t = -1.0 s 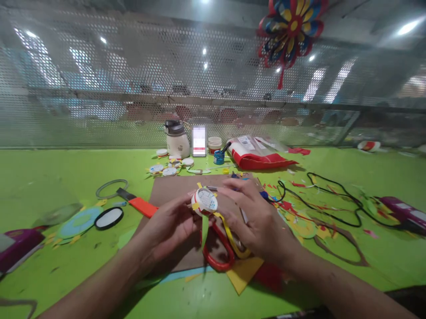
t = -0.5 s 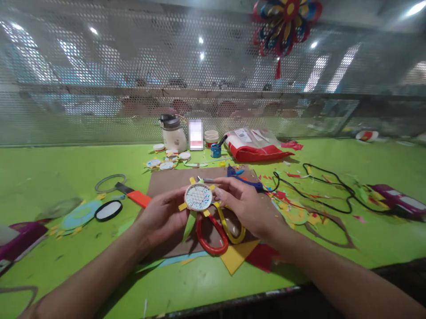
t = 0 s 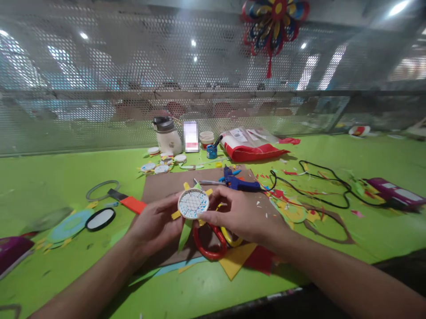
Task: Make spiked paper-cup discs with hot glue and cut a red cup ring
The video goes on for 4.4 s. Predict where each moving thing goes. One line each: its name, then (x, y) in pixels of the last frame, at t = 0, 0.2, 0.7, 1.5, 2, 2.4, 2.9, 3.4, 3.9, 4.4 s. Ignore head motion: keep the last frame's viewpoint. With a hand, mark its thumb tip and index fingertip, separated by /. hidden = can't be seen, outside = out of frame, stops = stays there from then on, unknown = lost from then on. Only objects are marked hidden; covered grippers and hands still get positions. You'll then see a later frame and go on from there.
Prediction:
white paper-cup turtle disc with yellow and green spikes: (193, 204) (194, 203) (194, 205) (199, 221) (203, 221) (203, 216) stops
left hand: (188, 196)/(198, 183) (186, 196)/(196, 183) (187, 198)/(195, 185) (195, 209)/(193, 207) (198, 206)/(201, 206) (197, 205)/(204, 202) (206, 208)/(207, 210) unknown
right hand: (198, 217)/(212, 211) (196, 224)/(209, 211) (198, 215)/(214, 208) (210, 195)/(212, 196) (213, 186)/(219, 192) (207, 195)/(214, 200) (211, 188)/(220, 192) (215, 193)/(221, 197) stops

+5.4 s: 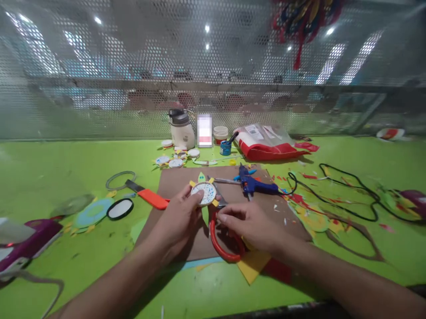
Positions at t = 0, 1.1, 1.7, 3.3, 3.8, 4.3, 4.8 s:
left hand: (208, 190)/(210, 182) (215, 196)/(215, 189) (212, 197)/(213, 189) unknown
right hand: (216, 215)/(219, 226) (211, 212)/(220, 237) (224, 199)/(234, 217) (224, 210)/(220, 181) (225, 248)/(225, 269) (272, 157)/(268, 163) (219, 201)/(222, 204)

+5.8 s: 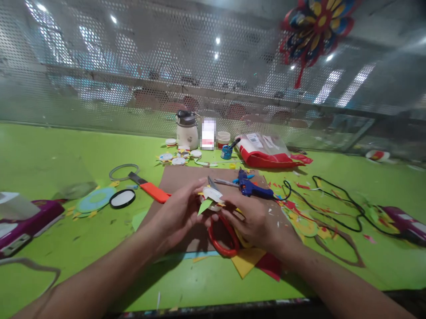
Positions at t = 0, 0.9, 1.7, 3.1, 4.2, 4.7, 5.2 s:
white paper-cup turtle disc with yellow and green spikes: (212, 197) (221, 190) (229, 195) (229, 195) (229, 196) (232, 201) (232, 198)
left hand: (209, 183)/(214, 190) (223, 195)/(223, 178) (233, 208)/(230, 185) (234, 206)/(231, 185) (229, 209)/(230, 181) (226, 211)/(229, 187) (229, 208)/(229, 177)
right hand: (224, 210)/(220, 204) (232, 208)/(225, 199) (233, 211)/(240, 210) (237, 202)/(241, 211) (237, 210)/(236, 216) (240, 201)/(239, 207) (238, 206)/(238, 213)

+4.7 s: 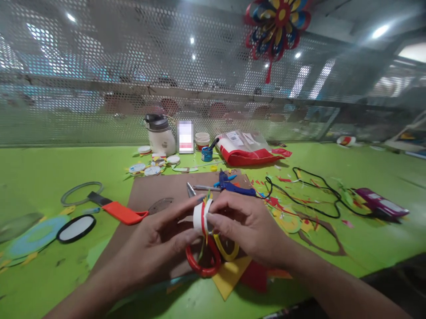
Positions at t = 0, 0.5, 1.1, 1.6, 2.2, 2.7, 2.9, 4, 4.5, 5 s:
left hand: (197, 232)/(202, 199) (198, 229)/(199, 189) (205, 235)/(208, 201) (204, 237)/(205, 203) (202, 239)/(206, 203) (199, 235)/(203, 202) (203, 231)/(205, 199) (202, 226)/(204, 194) (198, 231)/(201, 199) (199, 232)/(204, 201)
right hand: (210, 219)/(207, 227) (206, 227)/(206, 236) (205, 230)/(211, 237) (208, 228)/(210, 244) (210, 229)/(213, 242) (206, 227)/(210, 237) (206, 222)/(209, 232) (210, 206)/(215, 216) (206, 213)/(213, 221) (205, 221)/(207, 229)

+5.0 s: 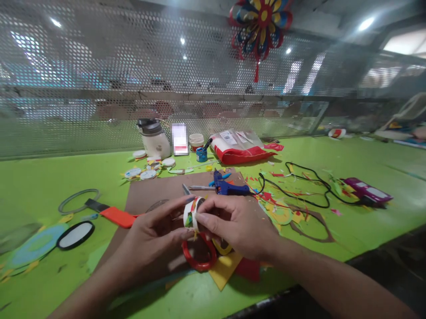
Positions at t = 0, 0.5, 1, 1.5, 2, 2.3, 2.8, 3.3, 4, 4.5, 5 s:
white paper-cup turtle disc with yellow and green spikes: (194, 215) (195, 229) (190, 231) (188, 227) (190, 222) (190, 221) (190, 222) (200, 236) (200, 237) (187, 215) (179, 210)
left hand: (192, 230)/(196, 201) (183, 234)/(193, 206) (172, 228)/(190, 206) (170, 207)/(191, 207) (193, 212)/(197, 214) (193, 212)/(196, 213) (195, 215)/(196, 213) (205, 233)/(206, 225) (209, 237)/(207, 230) (190, 212)/(189, 212) (183, 205)/(181, 206)
right hand: (196, 220)/(198, 227) (206, 205)/(204, 207) (198, 214)/(193, 214) (196, 215)/(195, 222) (196, 211)/(197, 218) (197, 212)/(198, 220) (193, 205)/(202, 214) (191, 220)/(204, 216) (198, 208)/(204, 209) (201, 204)/(202, 206) (182, 237)/(193, 240)

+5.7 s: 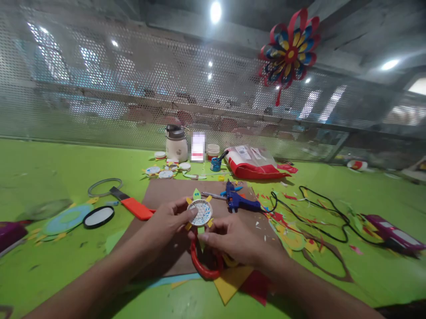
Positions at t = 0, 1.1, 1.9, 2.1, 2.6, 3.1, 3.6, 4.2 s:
white paper-cup turtle disc with yellow and green spikes: (200, 212) (213, 244) (208, 233) (204, 224) (192, 206) (176, 191) (177, 195) (185, 198)
left hand: (204, 207)/(206, 204) (221, 240)/(218, 212) (211, 230)/(213, 209) (206, 222)/(205, 200) (192, 204)/(193, 191) (179, 188)/(170, 170) (180, 194)/(174, 173) (185, 197)/(184, 175)
right hand: (199, 235)/(209, 246) (214, 221)/(221, 224) (221, 205)/(222, 209) (219, 206)/(222, 211) (209, 226)/(210, 229) (210, 226)/(208, 231) (209, 222)/(209, 230) (210, 224)/(212, 233)

